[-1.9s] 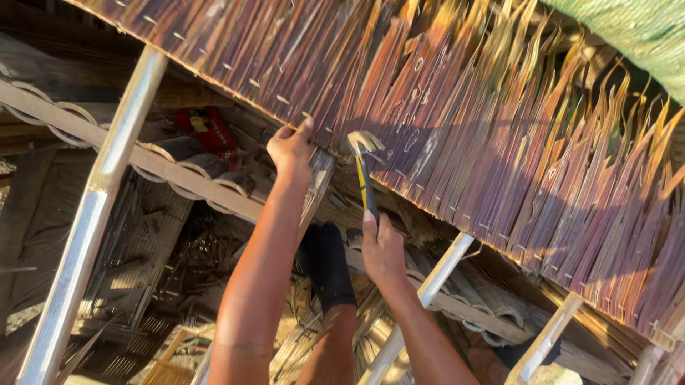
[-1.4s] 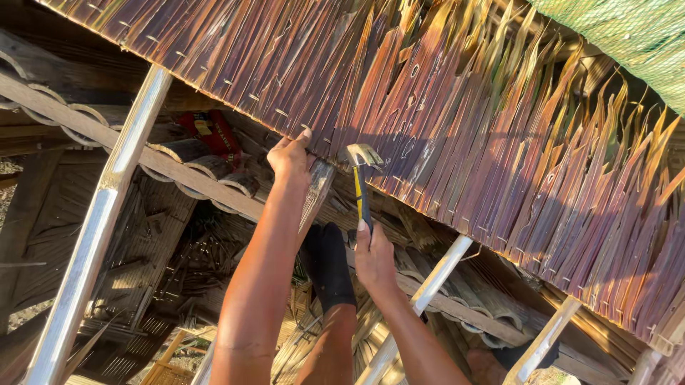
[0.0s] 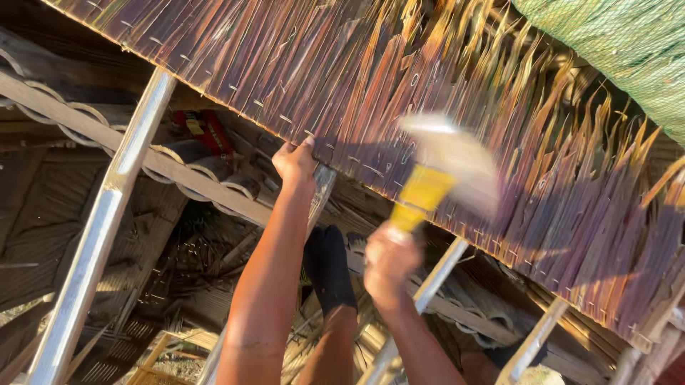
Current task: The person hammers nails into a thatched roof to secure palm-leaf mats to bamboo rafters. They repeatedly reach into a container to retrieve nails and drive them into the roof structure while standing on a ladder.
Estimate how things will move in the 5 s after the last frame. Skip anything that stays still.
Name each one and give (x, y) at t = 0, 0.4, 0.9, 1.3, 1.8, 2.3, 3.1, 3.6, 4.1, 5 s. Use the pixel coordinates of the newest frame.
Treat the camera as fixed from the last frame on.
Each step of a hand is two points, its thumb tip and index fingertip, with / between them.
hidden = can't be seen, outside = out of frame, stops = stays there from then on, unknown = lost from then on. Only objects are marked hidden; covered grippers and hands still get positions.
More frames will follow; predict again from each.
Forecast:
claw hammer with yellow and black handle: (428, 184) (355, 185) (418, 235) outside outside outside (242, 120) (239, 81) (199, 42) (228, 87)
left hand: (308, 131)/(305, 135) (311, 134)/(307, 141) (309, 149)/(306, 155) outside outside outside (123, 94)/(122, 89) (178, 52)/(180, 45) (189, 54)/(187, 49) (163, 22)/(162, 21)
right hand: (406, 216)/(392, 222) (375, 223)/(373, 233) (429, 294)/(424, 309) outside outside outside (269, 156)/(276, 185) (256, 113)/(265, 134) (214, 89)/(224, 112) (243, 117)/(255, 143)

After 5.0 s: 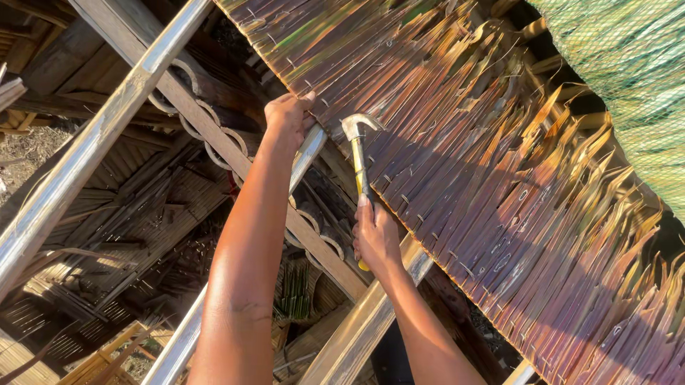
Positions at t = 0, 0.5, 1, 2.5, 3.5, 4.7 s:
claw hammer with yellow and black handle: (360, 169) (387, 144) (414, 138) outside outside outside
left hand: (315, 93)/(313, 90) (309, 93)/(309, 93) (304, 103)/(301, 104) (210, 348)/(198, 330) outside outside
right hand: (365, 201)/(363, 224) (384, 199)/(375, 215) (374, 184)/(369, 197) outside outside outside/(28, 19)

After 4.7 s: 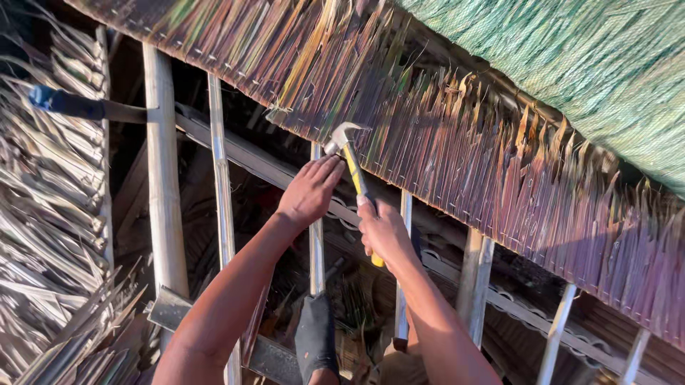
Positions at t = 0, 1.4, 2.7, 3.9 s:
claw hammer with yellow and black handle: (356, 180) outside (350, 156) (346, 154)
left hand: (327, 186)/(338, 162) outside (322, 126)/(319, 121) (321, 149)/(323, 147)
right hand: (361, 202)/(362, 220) outside (349, 178)/(353, 192) (341, 176)/(344, 185)

